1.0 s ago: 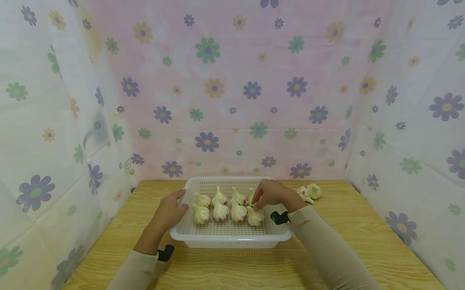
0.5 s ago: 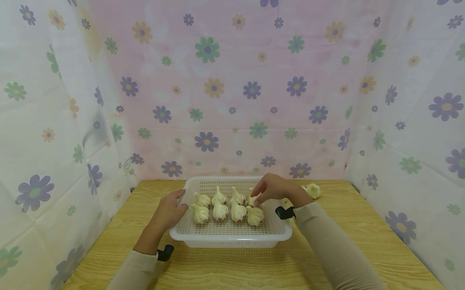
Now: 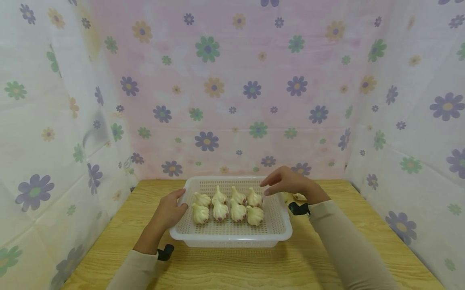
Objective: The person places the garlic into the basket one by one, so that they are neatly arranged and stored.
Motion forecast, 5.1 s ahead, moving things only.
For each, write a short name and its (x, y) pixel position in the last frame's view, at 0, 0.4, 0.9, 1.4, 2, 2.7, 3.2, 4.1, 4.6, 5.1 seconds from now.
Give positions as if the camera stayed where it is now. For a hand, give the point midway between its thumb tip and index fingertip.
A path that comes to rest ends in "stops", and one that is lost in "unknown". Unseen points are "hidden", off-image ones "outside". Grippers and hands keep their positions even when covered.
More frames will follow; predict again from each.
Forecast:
white garlic bulb: (314, 191) (314, 191) (314, 191) (314, 191) (314, 191) (314, 190) (315, 190) (315, 186) (315, 182) (312, 176)
right hand: (268, 190) (283, 183) (302, 175) (314, 178) (317, 184) (320, 189) (319, 189) (321, 183) (321, 178) (317, 173)

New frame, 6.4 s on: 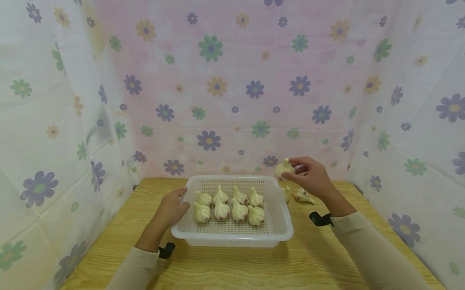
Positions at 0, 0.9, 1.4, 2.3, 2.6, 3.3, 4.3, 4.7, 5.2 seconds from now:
white garlic bulb: (284, 170) (249, 178) (227, 196) (212, 222) (208, 225) (202, 225) stops
right hand: (290, 168) (253, 178) (231, 195) (214, 220) (211, 223) (207, 226) (205, 228) (205, 225) (213, 215)

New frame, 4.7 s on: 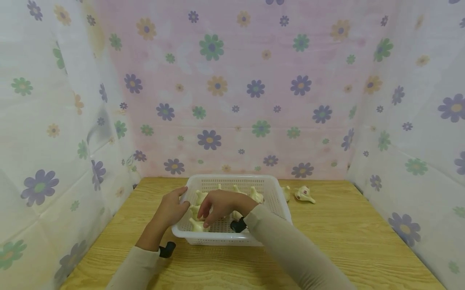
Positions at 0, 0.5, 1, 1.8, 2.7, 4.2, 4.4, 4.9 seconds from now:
right hand: (206, 225) (214, 214) (233, 201) (264, 180) (296, 176) (308, 191) (309, 190) (312, 189)

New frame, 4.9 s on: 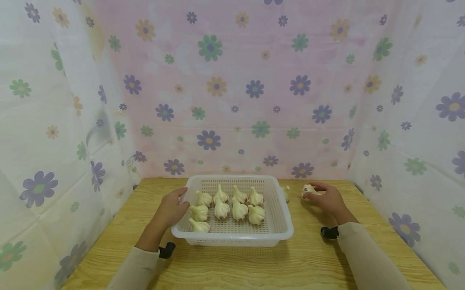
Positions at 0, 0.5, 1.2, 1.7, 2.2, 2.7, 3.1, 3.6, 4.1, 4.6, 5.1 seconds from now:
white garlic bulb: (309, 190) (310, 185) (306, 176) (299, 171) (288, 170) (275, 171) (264, 175) (252, 183) (241, 196) (233, 206) (226, 218)
right hand: (312, 189) (313, 183) (311, 176) (301, 173) (291, 172) (278, 173) (265, 177) (253, 183) (244, 196) (237, 206) (230, 216)

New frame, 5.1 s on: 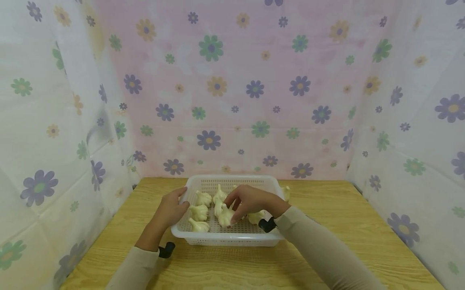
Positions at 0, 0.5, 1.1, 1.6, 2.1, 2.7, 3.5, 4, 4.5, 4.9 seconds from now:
white garlic bulb: (226, 217) (222, 224) (219, 226) stops
right hand: (230, 216) (227, 222) (224, 226) (223, 226) (225, 221) (239, 196) (283, 166) (289, 177) (285, 188) (286, 191)

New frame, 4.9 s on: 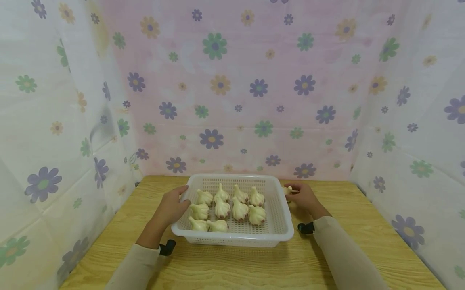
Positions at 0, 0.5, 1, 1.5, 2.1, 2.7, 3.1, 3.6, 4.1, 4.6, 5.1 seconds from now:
white garlic bulb: (288, 193) (288, 192) (291, 187) (294, 181) (288, 174) (272, 176) (262, 185) (252, 196) (244, 209) (241, 217) (238, 223)
right hand: (288, 191) (290, 191) (296, 185) (299, 178) (293, 170) (275, 175) (265, 183) (255, 194) (247, 205) (244, 215) (239, 222)

